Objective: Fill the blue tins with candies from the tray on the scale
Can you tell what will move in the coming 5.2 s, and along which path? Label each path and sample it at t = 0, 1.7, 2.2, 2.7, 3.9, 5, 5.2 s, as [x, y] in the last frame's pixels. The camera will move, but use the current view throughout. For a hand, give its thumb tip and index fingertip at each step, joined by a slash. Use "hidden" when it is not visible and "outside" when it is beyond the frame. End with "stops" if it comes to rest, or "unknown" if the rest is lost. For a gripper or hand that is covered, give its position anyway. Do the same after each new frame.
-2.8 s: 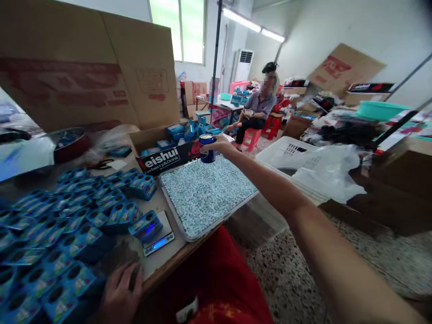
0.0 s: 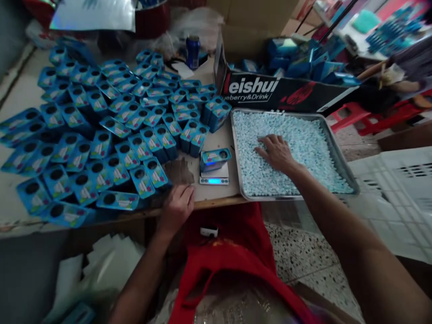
blue candy tin: [215, 159] outside outside outside outside stops
blue candy tin: [117, 201] [117, 201] [117, 201] [131, 210] [214, 158] [251, 140] [265, 140]
handful of candies: hidden hidden hidden hidden hidden [296, 135] [319, 123]
left hand: [192, 190]/[195, 190] outside outside outside unknown

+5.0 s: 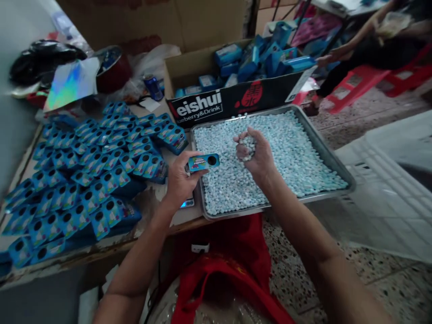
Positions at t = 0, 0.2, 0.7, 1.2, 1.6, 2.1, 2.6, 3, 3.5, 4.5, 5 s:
blue candy tin: [203, 163] [220, 158] [225, 158] [223, 156] [220, 163] [176, 185] [179, 190] stops
blue candy tin: [155, 168] [155, 168] [155, 168] [155, 168] [155, 168] [155, 168] [155, 174] [164, 162] [169, 156] [162, 161] [162, 161]
blue candy tin: [142, 165] [142, 165] [142, 165] [142, 165] [142, 165] [142, 165] [148, 161] [151, 158] [155, 155] [151, 158] [151, 158]
handful of candies: [246, 148] [252, 138] [249, 140] [239, 143] hidden hidden hidden hidden hidden hidden hidden
handful of candies: hidden hidden hidden hidden hidden hidden [252, 164] [242, 165] [249, 167] [184, 179] [187, 179]
left hand: [209, 169]/[203, 157] [226, 167]/[219, 152] [232, 167]/[226, 152] [220, 162]/[223, 151] [232, 172]/[218, 156] [185, 193]/[173, 180] [152, 184]/[152, 174] [163, 179]/[171, 162] [170, 165]/[172, 154] [159, 198]/[153, 185] [159, 198]/[152, 184]
right hand: [245, 124]/[242, 140] [264, 105]/[253, 125] [258, 104]/[240, 125] [247, 109]/[235, 128] [241, 153]/[243, 153] [231, 164]/[233, 165] [245, 156]/[254, 158] [233, 161]/[246, 161] [242, 163]/[240, 160] [184, 186]/[182, 190] [186, 188]/[181, 187]

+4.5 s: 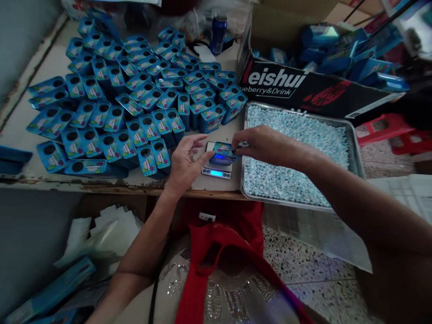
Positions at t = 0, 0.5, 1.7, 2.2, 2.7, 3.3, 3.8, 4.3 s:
blue candy tin: [225, 151] [225, 151] [225, 151] [225, 151] [225, 151] [234, 152] [114, 94] outside
left hand: [214, 152]/[208, 137] [211, 152]/[204, 136] [213, 155]/[206, 138] [215, 155]/[209, 140] [226, 147]/[225, 137] [236, 148]/[236, 138] [127, 114]/[122, 82] outside
right hand: [239, 151]/[233, 154] [239, 153]/[235, 150] [233, 154]/[233, 151] [245, 141]/[247, 141] [287, 153]/[294, 148] [267, 151]/[267, 145] unknown

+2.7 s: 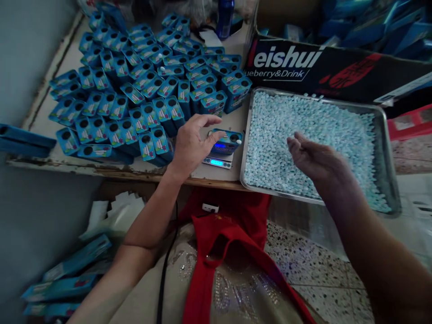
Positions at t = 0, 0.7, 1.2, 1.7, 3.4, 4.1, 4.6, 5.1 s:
blue candy tin: [225, 141] [232, 141] [108, 78] outside [38, 127] stops
blue candy tin: [161, 141] [161, 141] [161, 141] [161, 141] [161, 141] [161, 141] [242, 122] [282, 128]
handful of candies: hidden hidden hidden hidden hidden [298, 141] [311, 114] [313, 121]
left hand: [222, 134]/[221, 124] [235, 137]/[235, 125] [121, 99]/[113, 66] [21, 129]/[14, 124] unknown
right hand: [291, 142]/[300, 136] [267, 138]/[268, 132] unknown

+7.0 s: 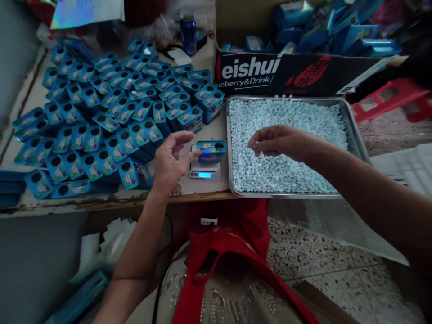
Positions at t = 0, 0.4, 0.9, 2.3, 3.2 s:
blue candy tin: [211, 150] [211, 150] [211, 150] [233, 141] [205, 153]
left hand: [203, 153]/[191, 137] [169, 156]/[162, 151] [168, 158]/[164, 155] [225, 144]/[230, 135] [200, 152]/[191, 133]
right hand: [245, 151]/[250, 148] [218, 149]/[224, 146] [223, 149]/[223, 147] [250, 134]/[250, 136] [253, 162]/[249, 151]

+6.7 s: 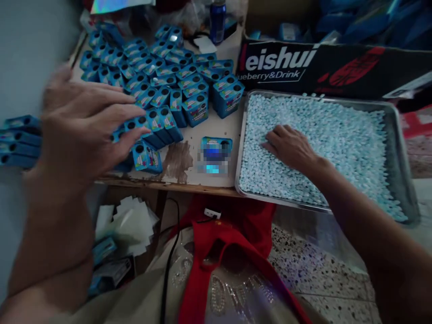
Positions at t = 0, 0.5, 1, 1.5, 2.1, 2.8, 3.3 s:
blue candy tin: [216, 148] [216, 148] [242, 135] [261, 138] [273, 141] [237, 134] [213, 145]
handful of candies: hidden [314, 145] [289, 129] [312, 132] [318, 144] [324, 154] [270, 139]
left hand: [154, 136]/[148, 119] [207, 149]/[201, 118] [241, 148]/[244, 129] [261, 151]/[265, 130] [271, 153]/[279, 137] [240, 147]/[239, 128] [216, 157]/[208, 125]
right hand: [264, 142]/[267, 143] [308, 141]/[311, 144] [294, 108]/[287, 121] [301, 113]/[297, 123] [290, 141]/[282, 143] [311, 142]/[322, 143] [260, 130]/[263, 132]

